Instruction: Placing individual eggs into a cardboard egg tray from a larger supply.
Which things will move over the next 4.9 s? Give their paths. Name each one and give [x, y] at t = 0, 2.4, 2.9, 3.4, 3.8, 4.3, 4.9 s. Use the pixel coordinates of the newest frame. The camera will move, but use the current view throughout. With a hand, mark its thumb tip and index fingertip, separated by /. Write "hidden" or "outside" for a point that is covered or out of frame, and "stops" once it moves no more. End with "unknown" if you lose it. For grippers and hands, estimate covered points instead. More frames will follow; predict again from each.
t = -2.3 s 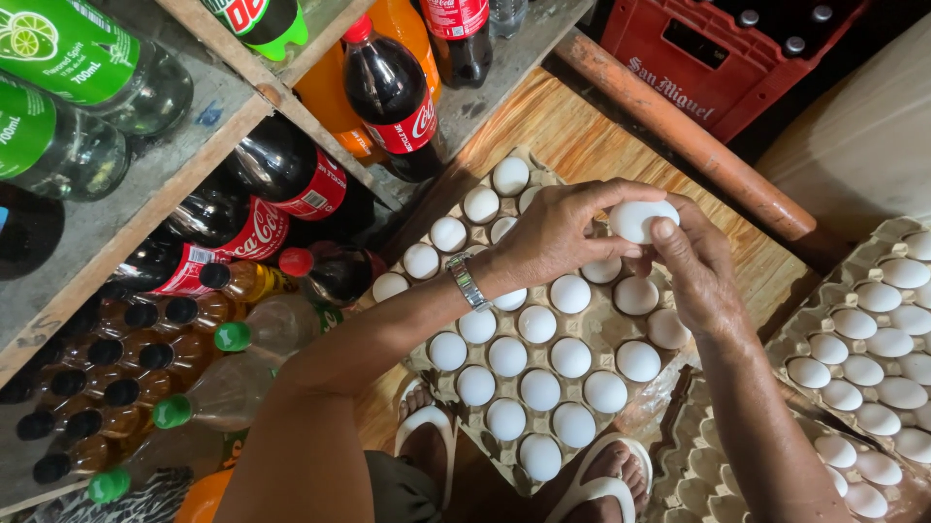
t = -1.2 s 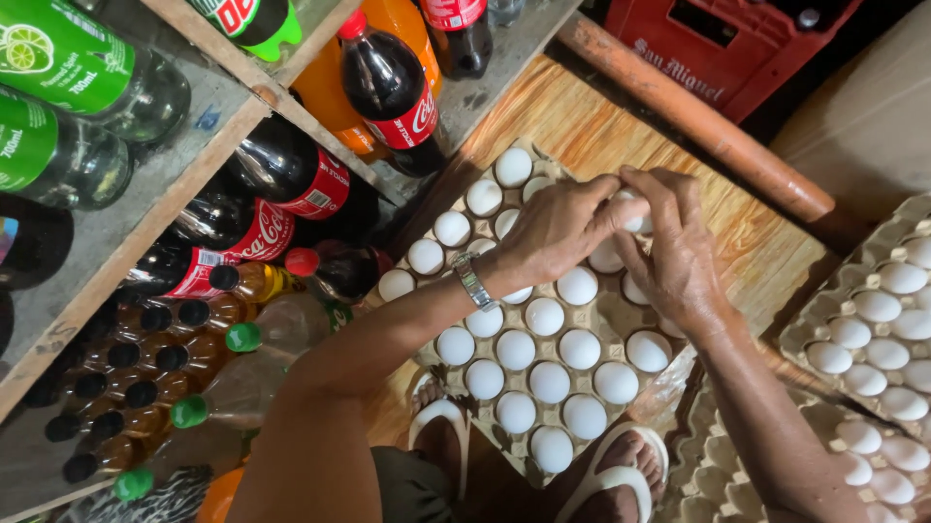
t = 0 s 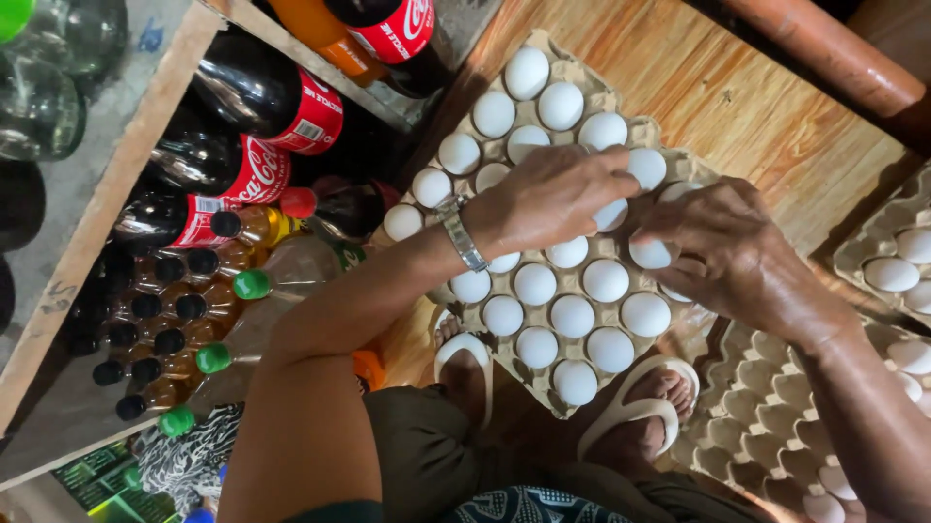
white egg: [652, 248] hidden hidden hidden hidden [661, 198] [661, 198]
white egg: [608, 212] hidden hidden hidden hidden [694, 141] [689, 40]

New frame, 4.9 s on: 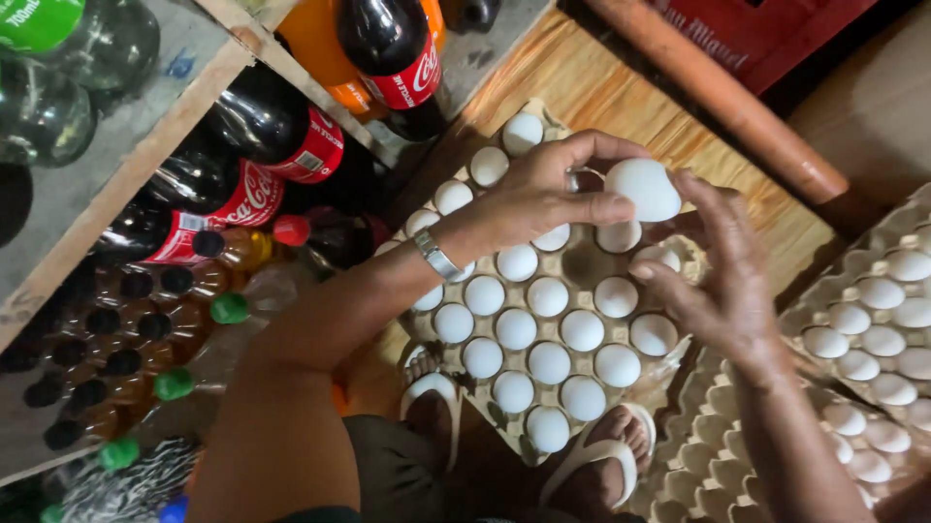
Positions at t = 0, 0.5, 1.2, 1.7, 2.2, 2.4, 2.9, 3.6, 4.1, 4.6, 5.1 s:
white egg: [642, 190] [679, 190] [690, 192] [693, 192] [710, 196] [710, 186] [781, 152] [829, 159] [824, 172] [805, 154] [799, 159]
left hand: [629, 210]/[644, 160] [669, 193]/[671, 168] [678, 234]/[691, 148] [687, 232]/[716, 132] [693, 239]/[735, 137] [721, 241]/[752, 123] [748, 109]/[822, 52] [847, 257]/[894, 52] [826, 137]/[878, 73] [849, 238]/[868, 41] [851, 231]/[868, 70]
right hand: [638, 268]/[684, 176] [695, 205]/[699, 144] [765, 195]/[740, 149] [713, 235]/[802, 156] [704, 242]/[773, 179] [707, 232]/[786, 167] [727, 184]/[862, 111] [745, 181]/[903, 116] [743, 185]/[877, 129] [741, 166]/[875, 111] [742, 172]/[854, 117]

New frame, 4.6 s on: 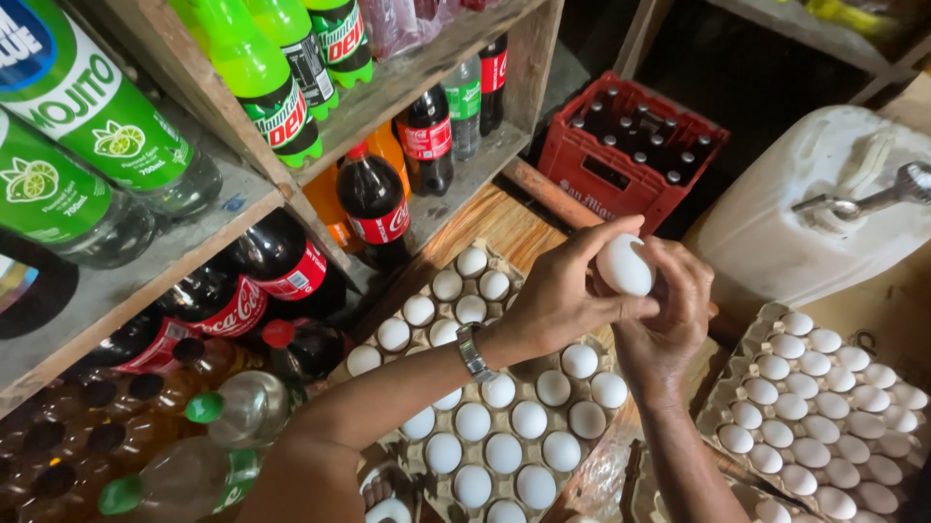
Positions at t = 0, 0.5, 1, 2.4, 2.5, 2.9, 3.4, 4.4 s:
white egg: [626, 264] [623, 266] [635, 269] [536, 361] [535, 365] [524, 363] stops
left hand: [654, 305]/[640, 212] [650, 300]/[643, 225] [592, 232]/[624, 220] [519, 373]/[549, 351] [520, 378]/[546, 356] [518, 377]/[541, 357] [508, 326]/[527, 309] [486, 337]/[508, 334]
right hand: [605, 277]/[657, 245] [605, 279]/[648, 248] [623, 293]/[669, 248] [584, 311]/[584, 298] [579, 325]/[580, 309] [576, 370]/[570, 349] [553, 410]/[540, 375] [555, 393]/[541, 368]

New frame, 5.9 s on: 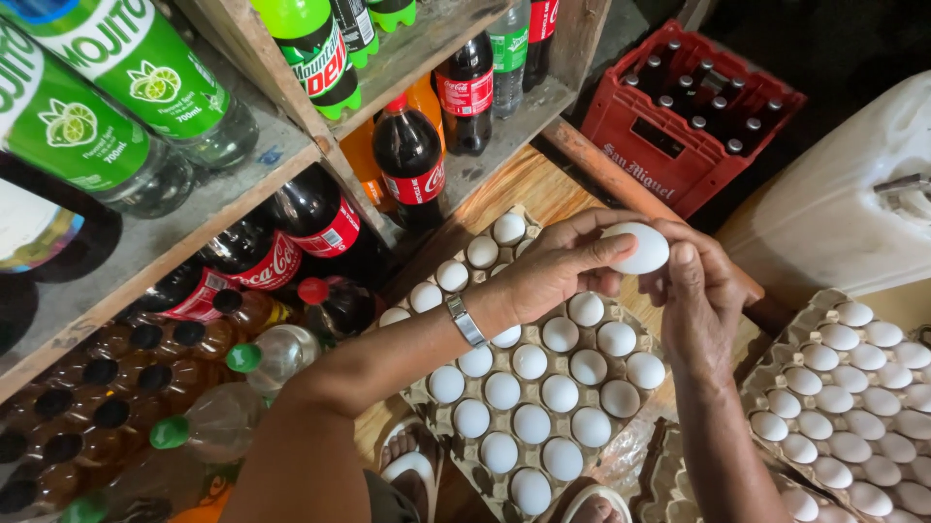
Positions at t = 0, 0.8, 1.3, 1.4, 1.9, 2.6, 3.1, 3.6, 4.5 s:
white egg: [634, 247] [656, 254] [657, 255] [654, 256] [645, 263] [648, 273] [656, 281] [649, 268] [533, 306]
left hand: [631, 241]/[643, 215] [656, 279]/[662, 223] [666, 285]/[667, 231] [662, 284]/[663, 233] [646, 290]/[657, 233] [662, 309]/[675, 235] [658, 311]/[679, 249] [647, 298]/[665, 238] [522, 321]/[537, 297]
right hand: [686, 249]/[663, 224] [699, 260]/[687, 224] [679, 269]/[689, 228] [686, 267]/[683, 231] [684, 271]/[680, 235] [670, 297]/[693, 247] [679, 308]/[690, 254] [647, 294]/[690, 265] [608, 275]/[618, 258]

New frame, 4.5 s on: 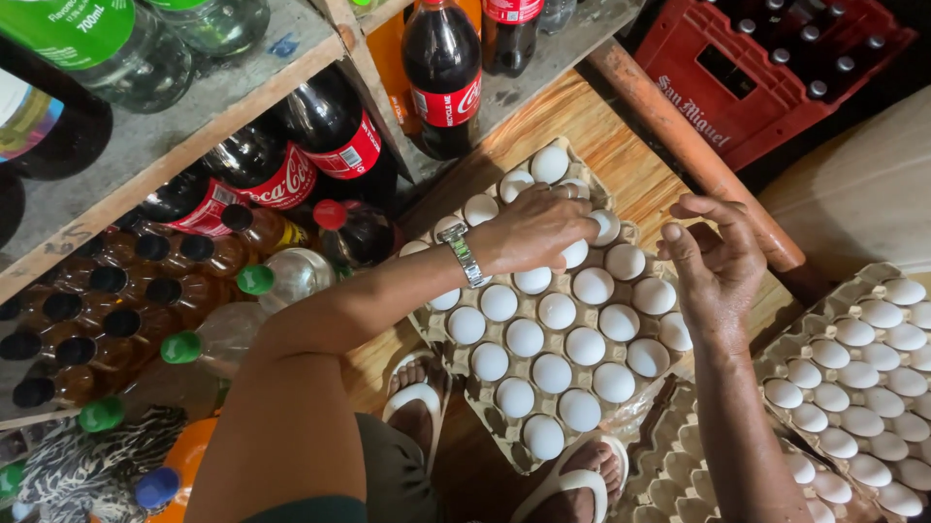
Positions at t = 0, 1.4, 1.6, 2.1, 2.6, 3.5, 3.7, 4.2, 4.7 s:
white egg: hidden [543, 223] [544, 223] [544, 219] [646, 184] [687, 198] [696, 203] [686, 201] [692, 208]
left hand: [555, 265]/[576, 241] [536, 210]/[561, 219] [534, 212]/[553, 220] [531, 215]/[547, 210] [627, 203]/[655, 142] [712, 230]/[720, 145] [699, 186]/[723, 153] [702, 220]/[708, 153] [693, 188]/[712, 158]
right hand: [671, 223]/[686, 205] [621, 242]/[624, 220] [621, 243]/[623, 220] [625, 242]/[626, 221] [644, 226]/[681, 166] [665, 223]/[732, 169] [667, 229]/[736, 169] [667, 221]/[722, 169] [669, 233]/[723, 171]

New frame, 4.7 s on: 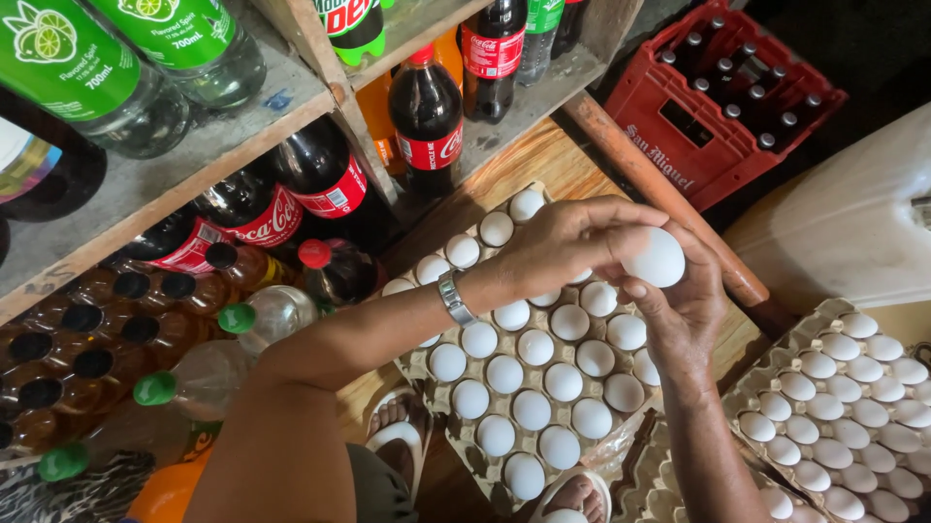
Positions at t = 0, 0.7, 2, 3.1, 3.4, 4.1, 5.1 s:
white egg: [652, 257] [637, 257] [522, 264] [517, 262] [517, 262] hidden hidden
white egg: [496, 228] [496, 228] hidden [498, 232] [497, 231] [588, 237] [635, 259]
left hand: [649, 242]/[666, 214] [638, 219]/[641, 223] [505, 273]/[531, 258] [486, 234]/[507, 223] [482, 235]/[505, 220] [585, 258]/[594, 203] [621, 222]/[632, 243]
right hand: [633, 279]/[678, 223] [622, 284]/[667, 229] [593, 264]/[607, 233] [590, 266]/[600, 236] [589, 267]/[598, 238] [589, 273]/[627, 216] [614, 280]/[663, 235]

